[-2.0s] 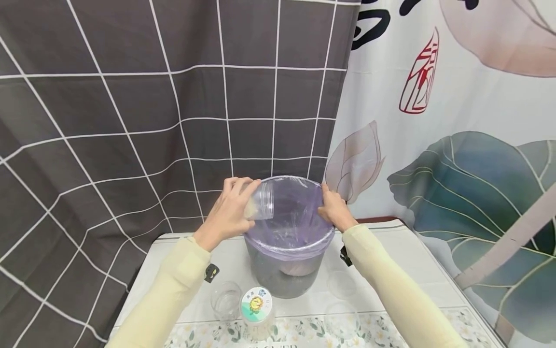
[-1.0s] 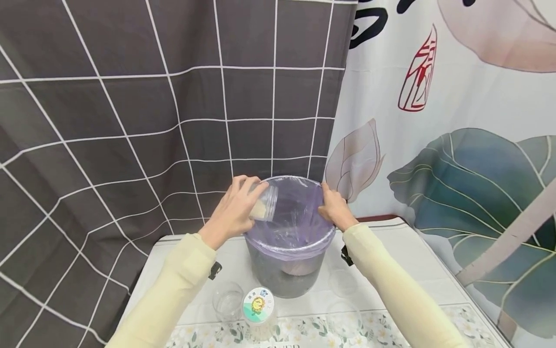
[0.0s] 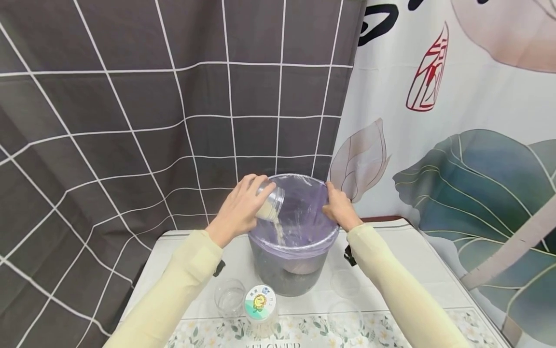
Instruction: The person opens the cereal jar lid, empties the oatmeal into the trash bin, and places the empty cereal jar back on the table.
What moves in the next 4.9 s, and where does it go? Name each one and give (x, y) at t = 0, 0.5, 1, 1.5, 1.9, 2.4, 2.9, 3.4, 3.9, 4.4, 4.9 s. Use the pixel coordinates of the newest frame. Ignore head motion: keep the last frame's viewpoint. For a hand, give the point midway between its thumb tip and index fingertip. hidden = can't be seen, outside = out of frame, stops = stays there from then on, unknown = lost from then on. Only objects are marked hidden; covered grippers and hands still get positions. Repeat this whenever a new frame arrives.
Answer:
left hand: (265, 199) (263, 198) (263, 197) (263, 199) (265, 199) (268, 201) (270, 200) (275, 201) (273, 207) (277, 212) (276, 216)

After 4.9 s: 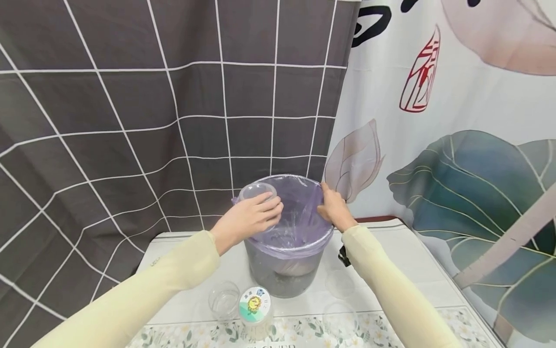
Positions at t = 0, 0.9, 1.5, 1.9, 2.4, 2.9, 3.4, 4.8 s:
left hand: (271, 217) (272, 216) (267, 213) (273, 215) (265, 209) (261, 201) (263, 210) (260, 207)

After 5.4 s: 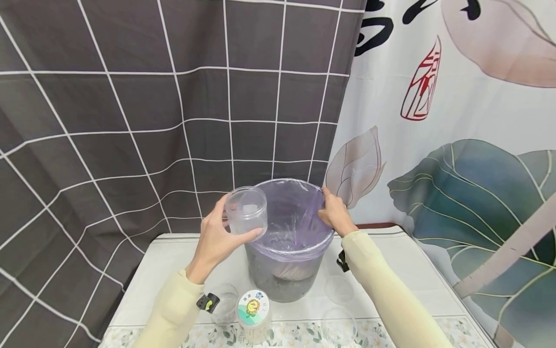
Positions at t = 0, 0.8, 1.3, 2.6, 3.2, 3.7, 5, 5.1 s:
clear plastic oatmeal jar: (246, 213) (220, 217) (201, 223) (189, 248) (188, 264) (189, 273) (190, 291) (190, 293)
left hand: (250, 212) (222, 218) (203, 225) (191, 250) (188, 262) (189, 271) (189, 293) (190, 295)

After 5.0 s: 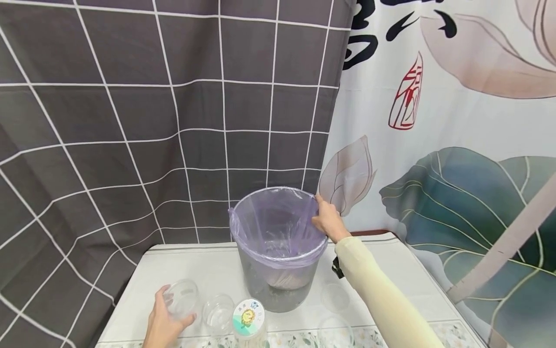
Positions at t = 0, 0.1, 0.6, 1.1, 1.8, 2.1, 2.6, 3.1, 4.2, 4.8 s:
clear plastic oatmeal jar: (183, 301) (184, 303) (187, 312) (191, 318) stops
left hand: (183, 303) (184, 306) (186, 316) (191, 323) stops
right hand: (320, 206) (321, 206) (320, 206) (321, 207) (322, 207) (321, 207) (321, 206) (318, 204) (305, 238) (285, 270)

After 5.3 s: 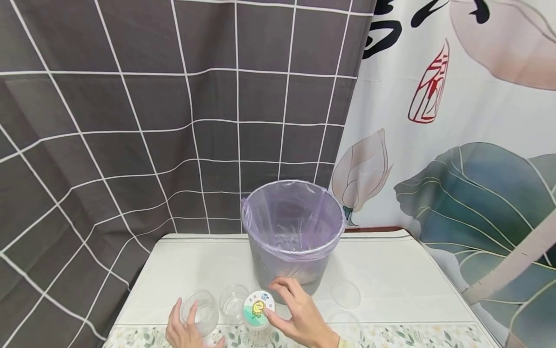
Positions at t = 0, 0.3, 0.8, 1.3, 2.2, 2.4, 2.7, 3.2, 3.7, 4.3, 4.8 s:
clear jar with cartoon-label lid: (260, 317) (260, 315) (259, 317) (267, 311) (283, 309) (285, 310) (287, 311) (287, 313) (288, 319) stops
left hand: (213, 318) (230, 322) (258, 321) (262, 313) (288, 316) (291, 317) (293, 319) (295, 319) (296, 322) (292, 324) (284, 323)
right hand: (270, 302) (262, 311) (261, 316) (270, 312) (278, 294) (281, 294) (283, 297) (281, 301) (281, 313) (277, 313) (287, 305)

